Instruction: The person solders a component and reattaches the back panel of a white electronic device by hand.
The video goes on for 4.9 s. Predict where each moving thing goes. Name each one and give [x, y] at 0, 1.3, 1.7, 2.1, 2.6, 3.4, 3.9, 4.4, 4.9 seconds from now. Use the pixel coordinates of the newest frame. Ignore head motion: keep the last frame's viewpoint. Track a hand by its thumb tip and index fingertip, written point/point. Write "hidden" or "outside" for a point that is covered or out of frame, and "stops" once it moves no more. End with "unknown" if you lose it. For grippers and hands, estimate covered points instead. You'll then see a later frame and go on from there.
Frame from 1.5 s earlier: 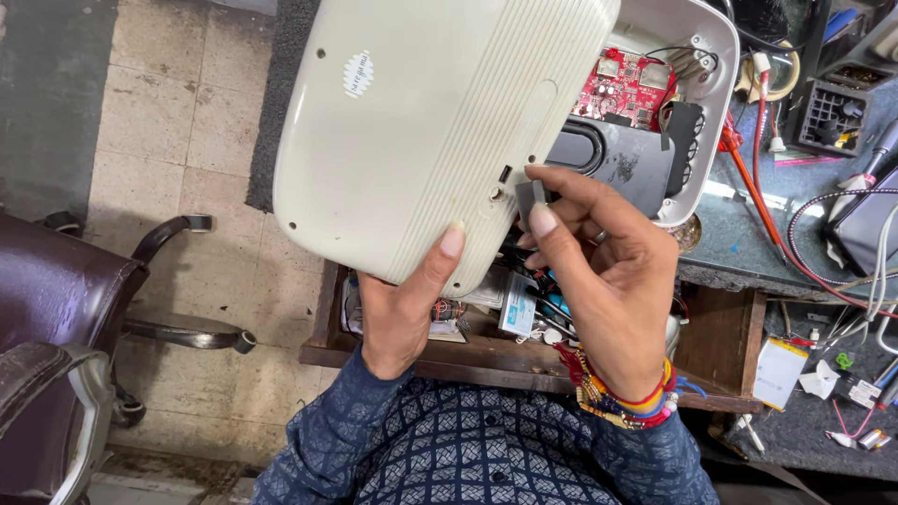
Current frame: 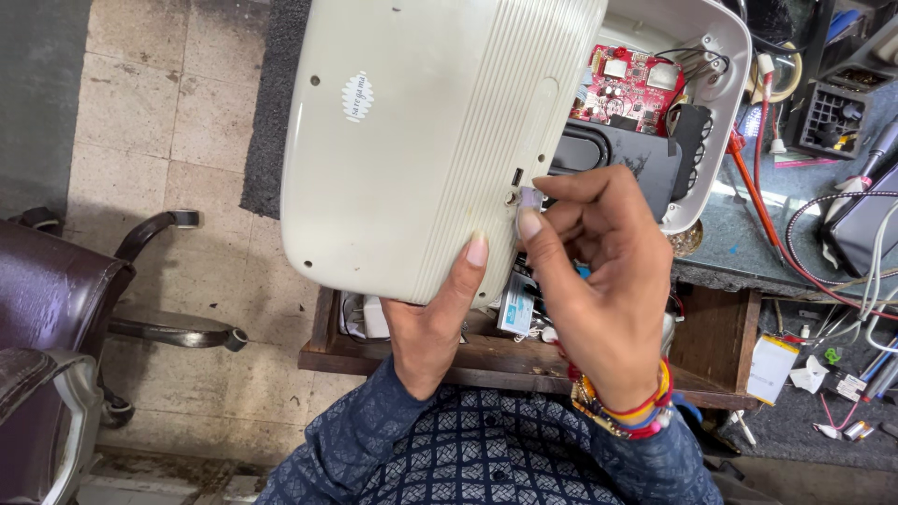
cream plastic back panel: [435, 133] [478, 101] [488, 101] [481, 104] [477, 105] [457, 103] [451, 110] [450, 108] [439, 109]
left hand: [478, 252]/[468, 222] [478, 230]/[462, 176] [484, 234]/[473, 186] [483, 235]/[475, 195] [482, 228]/[473, 192] [479, 229]/[462, 191] [494, 240]/[474, 204] [493, 236]/[470, 199] [498, 235]/[479, 207]
right hand: [526, 215]/[546, 190] [658, 225]/[742, 135] [566, 188]/[556, 127] [554, 185]/[552, 131] [568, 182]/[559, 129] [591, 192]/[600, 162] [537, 182]/[554, 181] [560, 175]/[556, 169] [549, 185]/[553, 169]

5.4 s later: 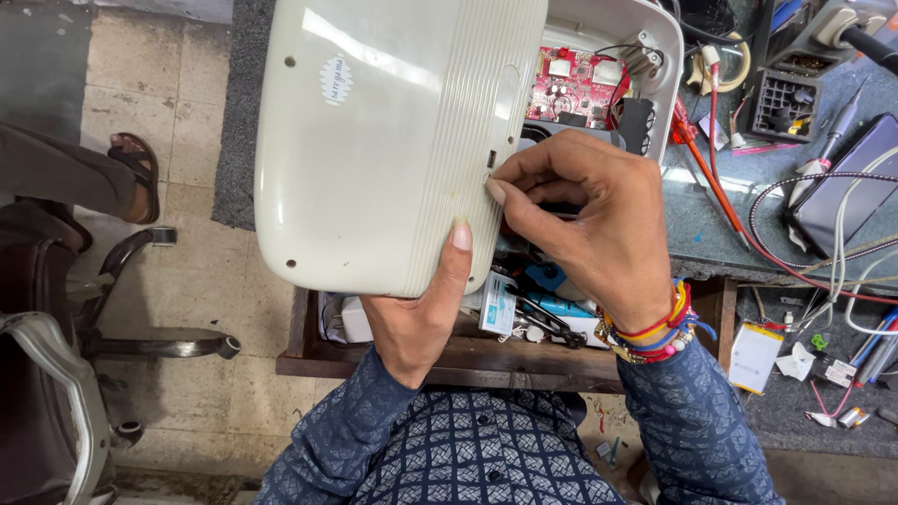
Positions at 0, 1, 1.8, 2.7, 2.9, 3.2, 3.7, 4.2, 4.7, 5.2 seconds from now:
cream plastic back panel: [398, 123] [403, 134] [401, 126] [438, 111] [431, 114] [432, 123] [431, 121] [610, 201] [596, 175] [610, 169]
left hand: [462, 238]/[450, 216] [471, 247]/[454, 224] [470, 233]/[461, 218] [418, 239]/[410, 193] [414, 239]/[407, 190] [410, 244]/[402, 192] [412, 268]/[406, 206] [422, 196]/[480, 180] [433, 246]/[479, 196] [503, 232]/[510, 160]
right hand: [500, 189]/[505, 176] [507, 202]/[513, 189] [513, 171]/[524, 170] [629, 289]/[630, 254] [494, 271]/[489, 218] [478, 259]/[480, 197] [580, 213]/[762, 130] [727, 192]/[767, 67] [757, 143]/[753, 68] [734, 133]/[757, 75]

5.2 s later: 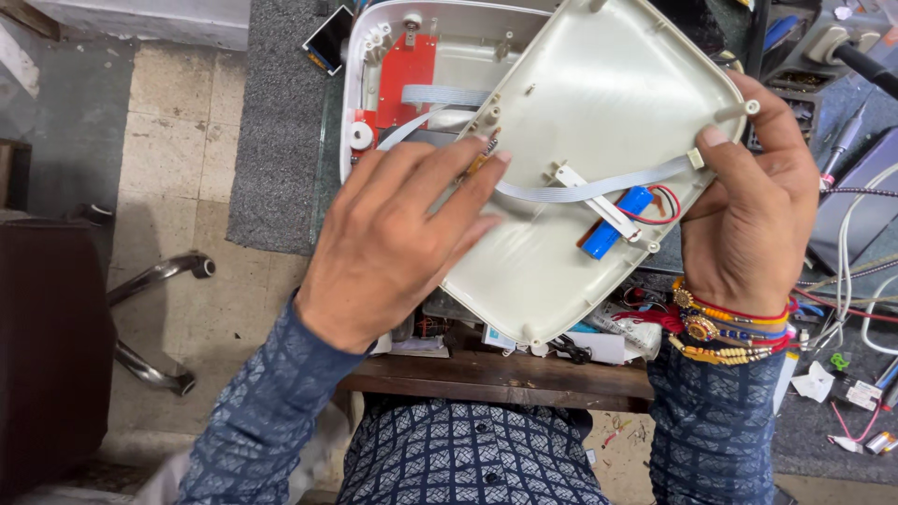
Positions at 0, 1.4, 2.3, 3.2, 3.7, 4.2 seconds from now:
cream plastic back panel: [589, 168] [714, 120] [675, 27] [654, 48] [668, 44] [632, 66]
white speaker body with red circuit boards: [435, 84] [471, 121] [492, 125] [472, 131] [478, 130] [462, 149]
left hand: [489, 229]/[491, 161] [379, 151]/[328, 83] [355, 156]/[344, 111] [349, 158]/[339, 100] [349, 166]/[337, 117] [428, 172]/[409, 93]
right hand: [709, 132]/[727, 77] [892, 29]/outside [853, 43]/[880, 37] [813, 94]/[851, 18] [810, 107]/[836, 51] [807, 103]/[850, 7]

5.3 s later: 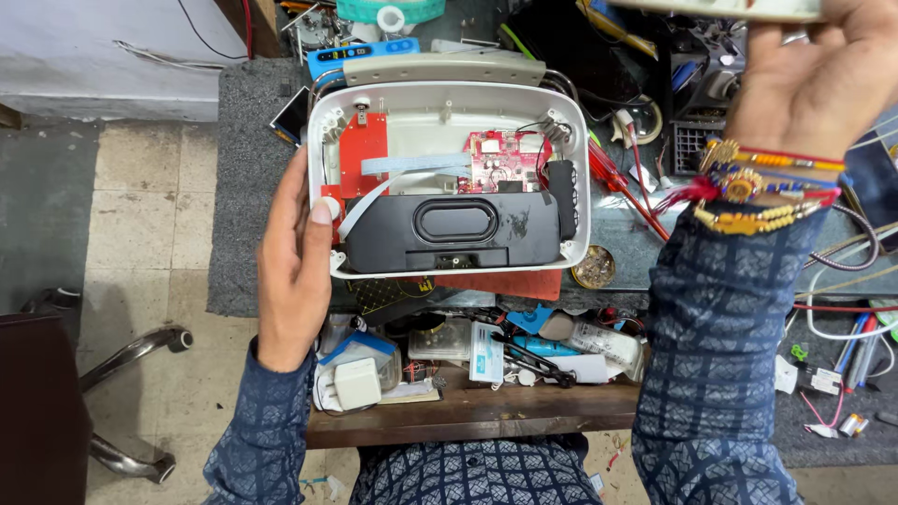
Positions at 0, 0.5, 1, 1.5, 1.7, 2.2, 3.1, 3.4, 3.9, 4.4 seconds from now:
cream plastic back panel: [716, 6] [682, 20] [647, 34] [613, 48] stops
white speaker body with red circuit boards: [449, 180] [450, 184] [442, 182] [445, 183] [452, 181] [419, 167] [461, 188] [456, 197] [459, 203] [464, 205]
red rubber mat: [501, 285] [501, 285] [501, 285] [501, 285] [501, 285] [501, 285] [469, 300] [477, 301] [471, 305] [471, 305]
small round flux tin: [592, 267] [592, 267] [592, 267] [602, 263] [612, 262] [656, 259] [628, 234] stops
left hand: [323, 208]/[304, 152] [326, 213]/[309, 157] [330, 211]/[305, 156] [325, 211]/[297, 158] [333, 214]/[301, 156] [301, 224]/[269, 161] [342, 219]/[313, 163] [342, 226]/[311, 172] [347, 234]/[318, 183] [326, 232]/[310, 184]

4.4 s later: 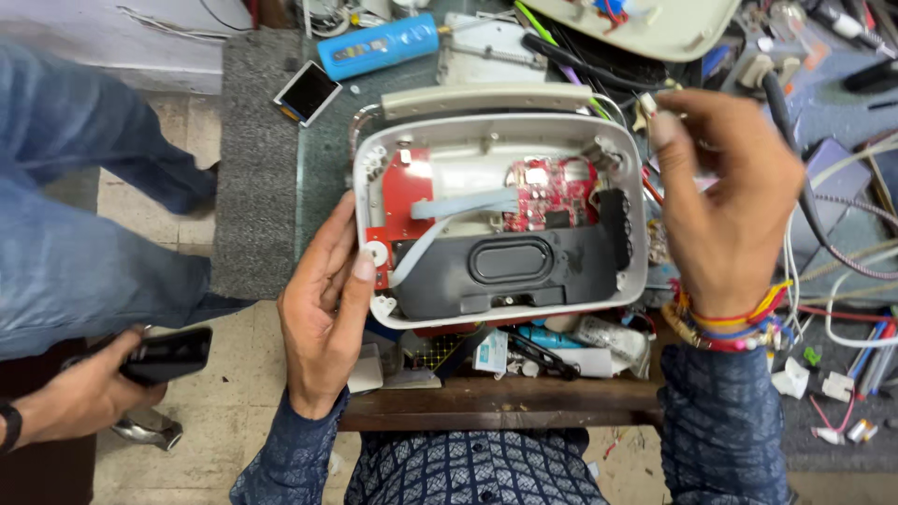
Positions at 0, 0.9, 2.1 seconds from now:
white speaker body with red circuit boards: [498, 220] [515, 237] [496, 231]
left hand: [356, 256]/[337, 198] [350, 188]/[383, 123] [315, 173]/[313, 124]
right hand: [665, 123]/[674, 105] [662, 204]/[672, 176] [719, 79]/[735, 44]

